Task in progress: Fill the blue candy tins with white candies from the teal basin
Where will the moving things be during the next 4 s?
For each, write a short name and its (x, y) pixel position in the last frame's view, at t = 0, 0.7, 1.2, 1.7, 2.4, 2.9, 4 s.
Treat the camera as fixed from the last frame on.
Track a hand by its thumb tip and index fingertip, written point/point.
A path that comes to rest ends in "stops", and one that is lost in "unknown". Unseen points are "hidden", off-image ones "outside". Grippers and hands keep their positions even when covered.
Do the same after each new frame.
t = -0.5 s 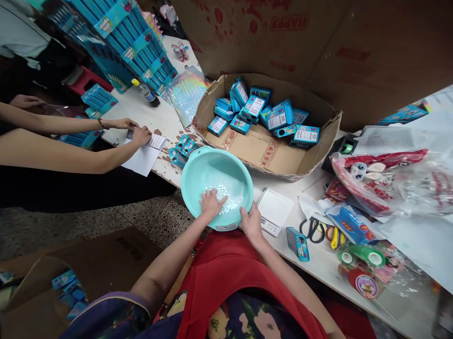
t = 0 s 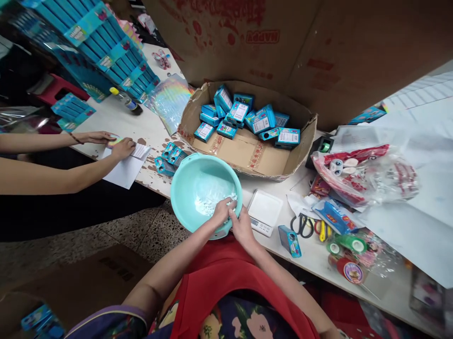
blue candy tin: (290, 241) (290, 241) (282, 236) (227, 210) (226, 204) (242, 205) (271, 213)
handful of white candies: (231, 203) (215, 197) (218, 201) (211, 201) (213, 194) (214, 198) (216, 205)
left hand: (235, 203)/(233, 207) (217, 189)/(218, 190) (222, 188)/(220, 194) (212, 183)/(211, 192) (210, 175)/(209, 186) (215, 184)/(213, 192) (220, 196)/(219, 199)
right hand: (231, 210)/(231, 203) (267, 225)/(277, 214) (277, 238)/(285, 232) (226, 212)/(228, 203) (227, 209)/(227, 200) (240, 210)/(242, 199) (294, 235)/(297, 229)

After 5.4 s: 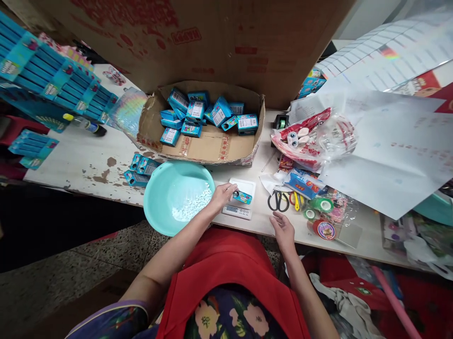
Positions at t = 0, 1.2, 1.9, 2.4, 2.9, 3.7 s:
blue candy tin: (241, 197) (236, 193) (121, 183) (120, 178) (115, 164) (115, 164)
bunch of blue candy tins: (141, 170) (141, 170) (141, 170) (138, 171) (113, 155) (129, 158)
left hand: (238, 185)/(237, 193) (229, 196)/(227, 196) (133, 191)/(128, 189) (146, 180)/(132, 178) unknown
right hand: (271, 217)/(273, 214) (266, 220)/(269, 216) (154, 172)/(149, 164) (147, 175)/(138, 153) (133, 156)/(120, 145) (233, 123)/(231, 122)

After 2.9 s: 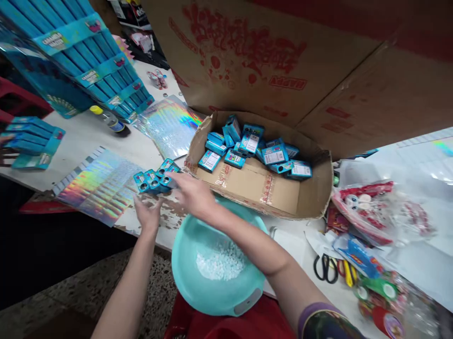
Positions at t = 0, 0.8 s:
bunch of blue candy tins: (159, 177) (171, 181)
right hand: (186, 185)/(175, 168) (287, 165)/(282, 161)

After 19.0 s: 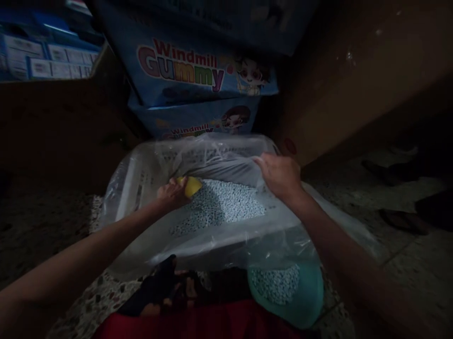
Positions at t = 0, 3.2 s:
teal plastic basin: (285, 290) (286, 276)
yellow scoop: (190, 186) (303, 255)
large clear plastic liner bag: (223, 193) (253, 188)
left hand: (192, 196)/(186, 178) (301, 275)/(296, 245)
right hand: (259, 159)/(264, 167) (331, 300)/(322, 295)

